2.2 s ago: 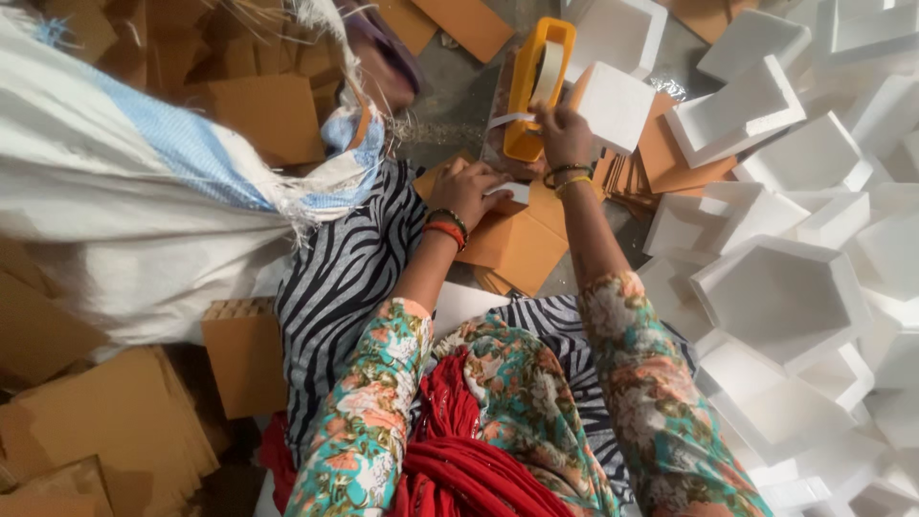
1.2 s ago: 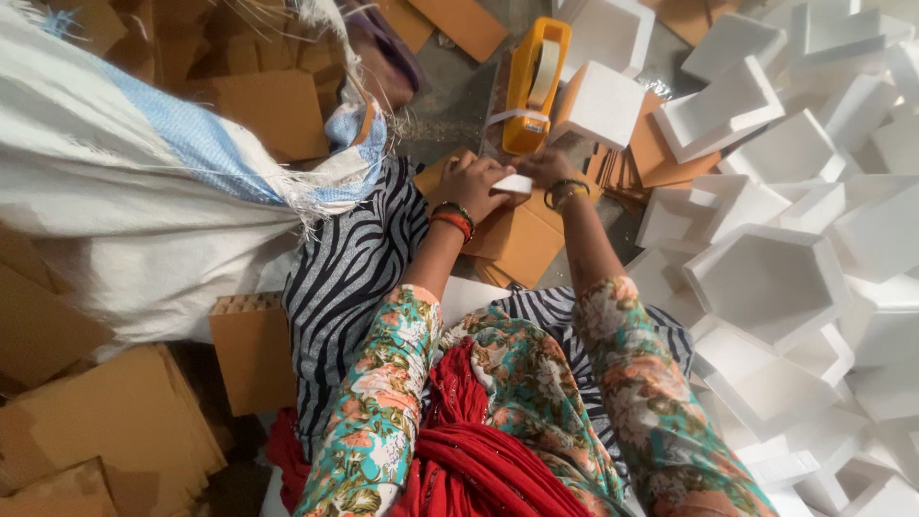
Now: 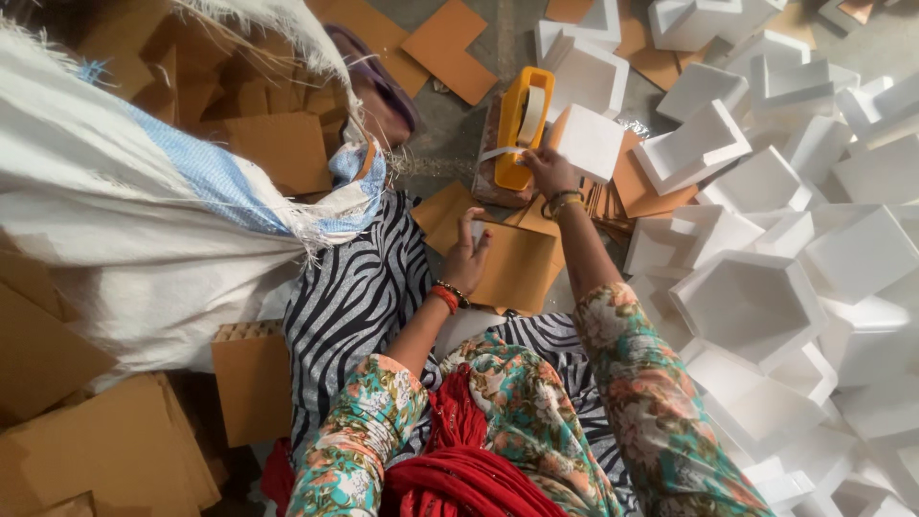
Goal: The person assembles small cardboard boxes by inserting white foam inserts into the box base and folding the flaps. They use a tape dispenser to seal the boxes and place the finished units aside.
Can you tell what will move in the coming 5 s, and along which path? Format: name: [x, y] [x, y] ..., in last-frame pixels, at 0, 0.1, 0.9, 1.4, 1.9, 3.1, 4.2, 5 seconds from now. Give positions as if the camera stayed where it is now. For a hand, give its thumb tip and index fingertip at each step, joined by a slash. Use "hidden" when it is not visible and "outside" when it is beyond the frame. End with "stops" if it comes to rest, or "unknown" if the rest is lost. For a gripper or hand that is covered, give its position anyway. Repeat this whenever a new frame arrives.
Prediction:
cardboard-covered foam corner box: [510, 267] [515, 262] [537, 257] [543, 272] [653, 309] hidden hidden hidden
white foam corner insert: [589, 142] [589, 142] [589, 142] [589, 142] [589, 142] [544, 250] [526, 254] [524, 258]
L-shaped orange cardboard liner: [645, 187] [645, 187] [645, 187] [645, 187] [645, 187] [645, 187] [637, 162] [636, 161]
left hand: [489, 232]/[481, 209] [495, 236]/[490, 211] [526, 246]/[509, 208] [538, 297]/[540, 248] [500, 321]/[504, 291] [457, 258]/[455, 232] [495, 249]/[507, 209] [494, 249]/[502, 210]
right hand: [527, 151]/[531, 156] [526, 149]/[538, 151] [529, 171]/[531, 182] [545, 259]/[547, 229] [625, 273]/[615, 266] [585, 253]/[581, 252] [612, 188]/[630, 178] [660, 201]/[662, 189]

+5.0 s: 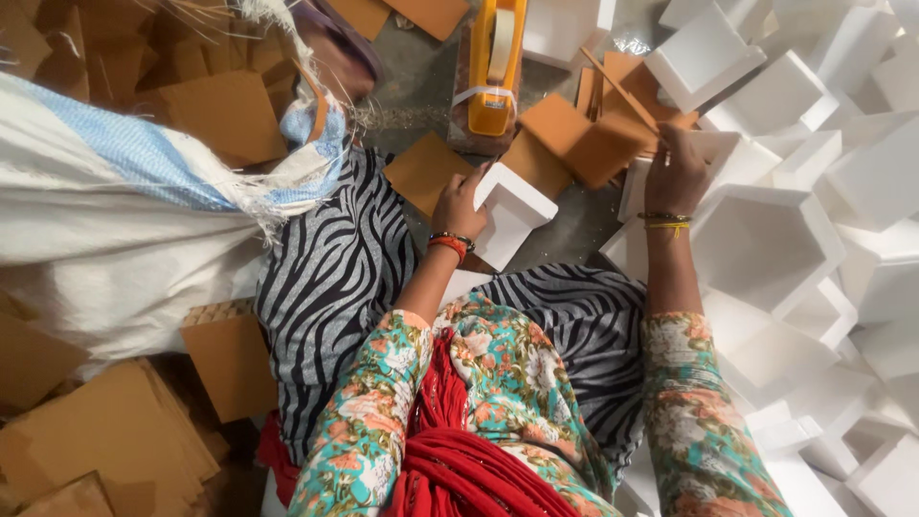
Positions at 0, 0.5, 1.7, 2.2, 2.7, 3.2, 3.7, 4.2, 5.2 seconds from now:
white foam corner insert: [510, 214] [504, 235] [523, 190] [516, 194] [493, 204] [462, 155] [466, 153] [473, 148] [462, 123]
L-shaped orange cardboard liner: [626, 95] [547, 183] [511, 207] [507, 229] [501, 238] [459, 199] [458, 199] [466, 194] [461, 171]
L-shaped orange cardboard liner: [586, 141] [602, 103] stops
tan cardboard box blank: [431, 175] [431, 175] [431, 175] [431, 175] [482, 180] [473, 176] [479, 175] [483, 171] hidden
left hand: [479, 206]/[484, 162] [482, 208]/[485, 168] [503, 195]/[495, 151] [481, 202]/[495, 150] [459, 221]/[460, 163] [461, 164]/[459, 141] [470, 160]/[468, 138] [451, 156]/[476, 137] [400, 169]/[403, 152]
right hand: [657, 138]/[658, 124] [541, 235]/[525, 214] [498, 249]/[487, 233] [562, 173]/[573, 156] [519, 198]/[520, 201] [519, 109]/[513, 112] [499, 185]/[500, 203] [494, 171]/[514, 153] [502, 169]/[516, 140]

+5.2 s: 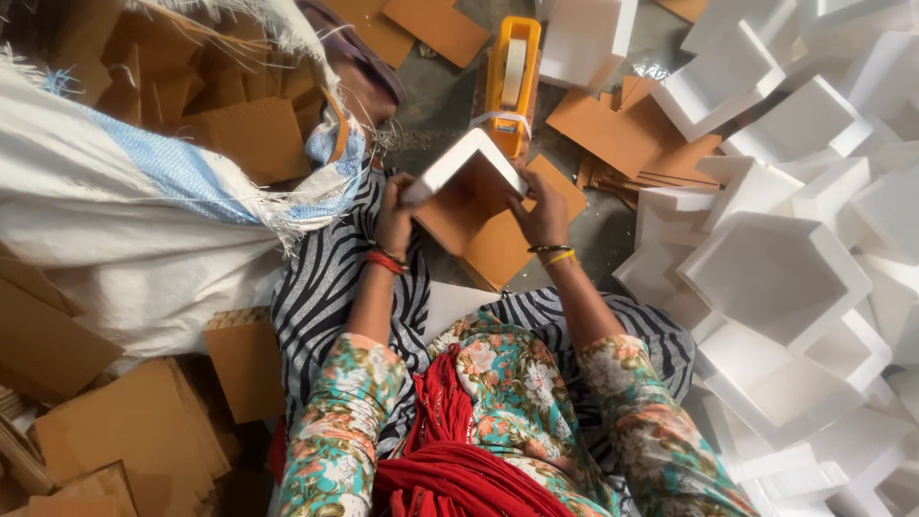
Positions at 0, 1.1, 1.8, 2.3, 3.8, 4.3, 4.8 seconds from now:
white foam corner insert: [468, 155] [491, 181] [501, 205] [462, 168] [499, 183] [497, 254] [487, 217]
L-shaped orange cardboard liner: [464, 201] [476, 225] [487, 239] [465, 214] [484, 229] [485, 275] [469, 238]
tan cardboard box blank: hidden hidden hidden [441, 165] [486, 168] [498, 220] [524, 223]
left hand: [411, 197]/[415, 181] [485, 188]/[491, 166] [480, 202]/[503, 194] [436, 205]/[413, 177] [494, 184]/[492, 171] [485, 250]/[504, 244] [466, 217]/[427, 185]
right hand: [509, 199]/[524, 171] [505, 201]/[508, 221] [512, 188]/[510, 185] [508, 202]/[515, 178] [518, 151]/[507, 151] [541, 212]/[535, 197] [543, 230]/[551, 195]

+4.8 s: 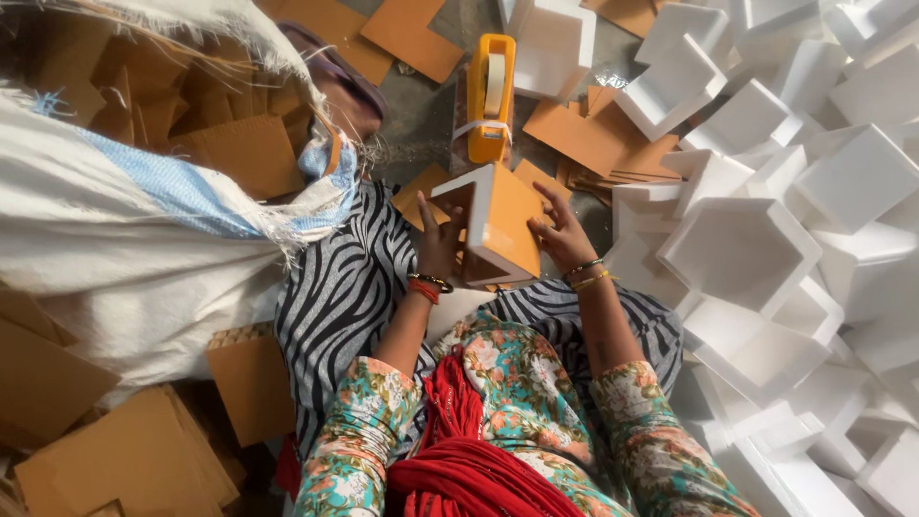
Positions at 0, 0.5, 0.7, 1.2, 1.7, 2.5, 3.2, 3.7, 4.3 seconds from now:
white foam corner insert: [478, 215] [449, 207] [451, 208] [488, 212] [478, 211] [521, 275] hidden hidden hidden
white foam corner insert: [550, 50] [550, 50] [550, 50] [550, 50] [550, 50] [550, 50] [550, 50] [638, 16] [498, 239]
tan cardboard box blank: [511, 220] [485, 235] [493, 230] [510, 243] [511, 237] [553, 310] hidden hidden hidden
left hand: [458, 216]/[418, 188] [467, 206]/[453, 184] [462, 195]/[457, 182] [500, 203]/[490, 190] [505, 216]/[487, 186] [515, 340]/[539, 268] [471, 232]/[469, 226] [460, 219]/[452, 212] [437, 228]/[421, 195]
right hand: [532, 224]/[536, 192] [526, 187]/[525, 184] [502, 122]/[507, 125] [507, 205]/[530, 184] [493, 158]/[495, 169] [542, 240]/[531, 237] [578, 73]/[585, 52] [671, 60]/[702, 37] [537, 248]/[515, 208]

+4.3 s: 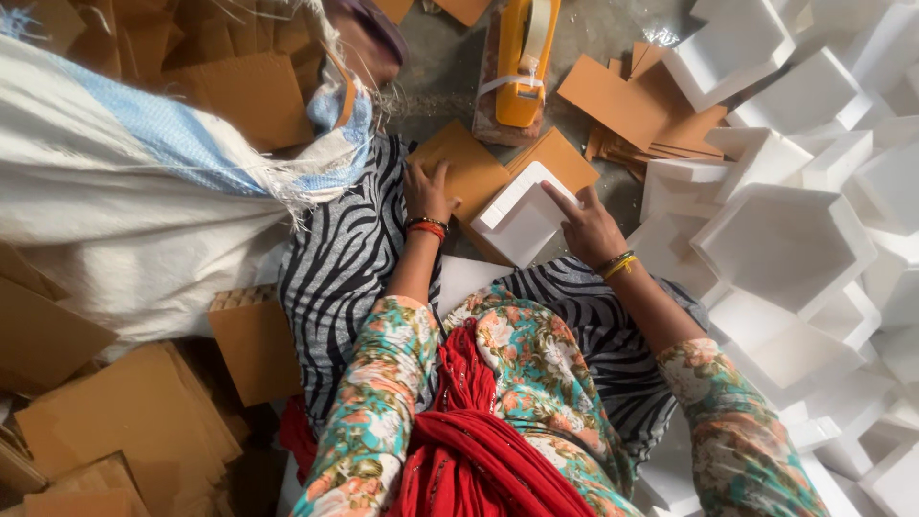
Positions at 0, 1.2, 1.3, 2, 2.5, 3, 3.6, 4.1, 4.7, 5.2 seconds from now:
white foam corner insert: [524, 214] [522, 202] [515, 238] [512, 240] [522, 168] [522, 160] [541, 175] [519, 191] [520, 189] [487, 154]
L-shaped orange cardboard liner: [626, 103] [547, 167] [547, 175] [530, 181] [533, 193] [550, 176] [531, 197] [509, 227] [510, 225] [489, 204]
tan cardboard box blank: [477, 169] [477, 169] [477, 169] [477, 169] [477, 169] [477, 169] [477, 169] [477, 169] [549, 155] [492, 165]
left hand: [458, 194]/[444, 157] [508, 192]/[513, 150] [507, 197]/[512, 156] [495, 212]/[500, 183] [490, 203]/[493, 179] [495, 186]/[498, 164] [515, 171]/[510, 144] [484, 206]/[495, 156] [484, 204]/[492, 147] [496, 158]/[489, 132]
right hand: [564, 225]/[545, 181] [565, 203]/[569, 169] [536, 258]/[538, 197] [555, 249]/[531, 224] [535, 246]/[523, 210] [547, 234]/[523, 199] [514, 233]/[506, 203] [562, 242]/[560, 235] [575, 173]/[562, 178] [506, 130]/[509, 146]

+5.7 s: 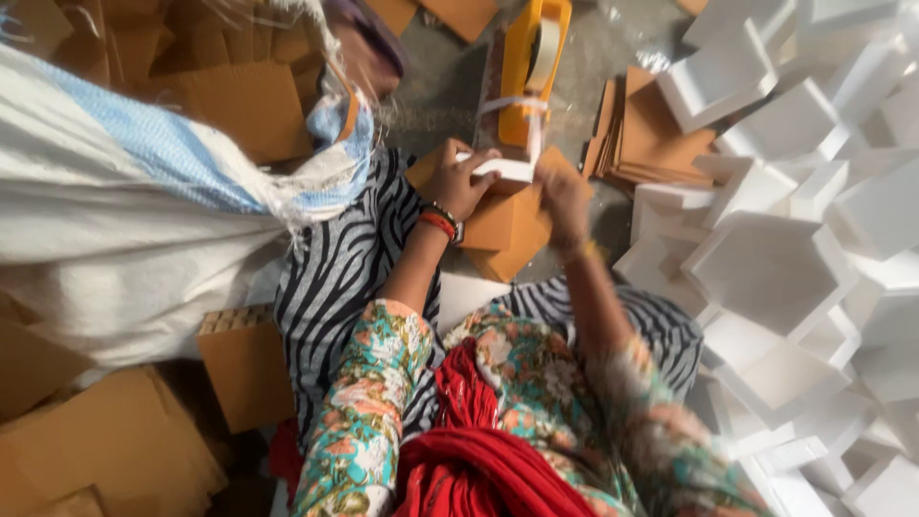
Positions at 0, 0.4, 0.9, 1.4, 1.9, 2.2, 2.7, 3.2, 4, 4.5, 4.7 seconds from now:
white foam corner insert: [498, 169] [505, 173] [518, 207] [484, 129] [505, 164] [507, 171] [507, 167] [517, 199] [504, 168] [515, 170] [514, 167]
L-shaped orange cardboard liner: [490, 215] [494, 221] [502, 238] [478, 182] [490, 210] [493, 219] [493, 215] [500, 231] [495, 216] stops
tan cardboard box blank: [505, 188] [511, 190] [515, 190] [512, 185] [510, 181] [512, 188] [510, 184] [507, 176] [515, 151] [517, 186] [513, 184]
left hand: [497, 175]/[496, 156] [476, 186]/[503, 158] [492, 203]/[528, 191] [419, 173]/[423, 156] [494, 178]/[505, 149] [495, 182]/[506, 154] [483, 177]/[509, 149] [499, 185]/[526, 182] [503, 168]/[500, 144] [506, 167]/[506, 156] [508, 164]/[508, 152]
right hand: [542, 169]/[532, 177] [516, 197]/[536, 177] [535, 191]/[523, 182] [531, 184]/[538, 173] [535, 155]/[533, 135] [536, 94]/[534, 109] [512, 190]/[536, 175] [524, 176]/[518, 169] [525, 186]/[527, 161] [535, 96]/[532, 112] [526, 184]/[522, 201]

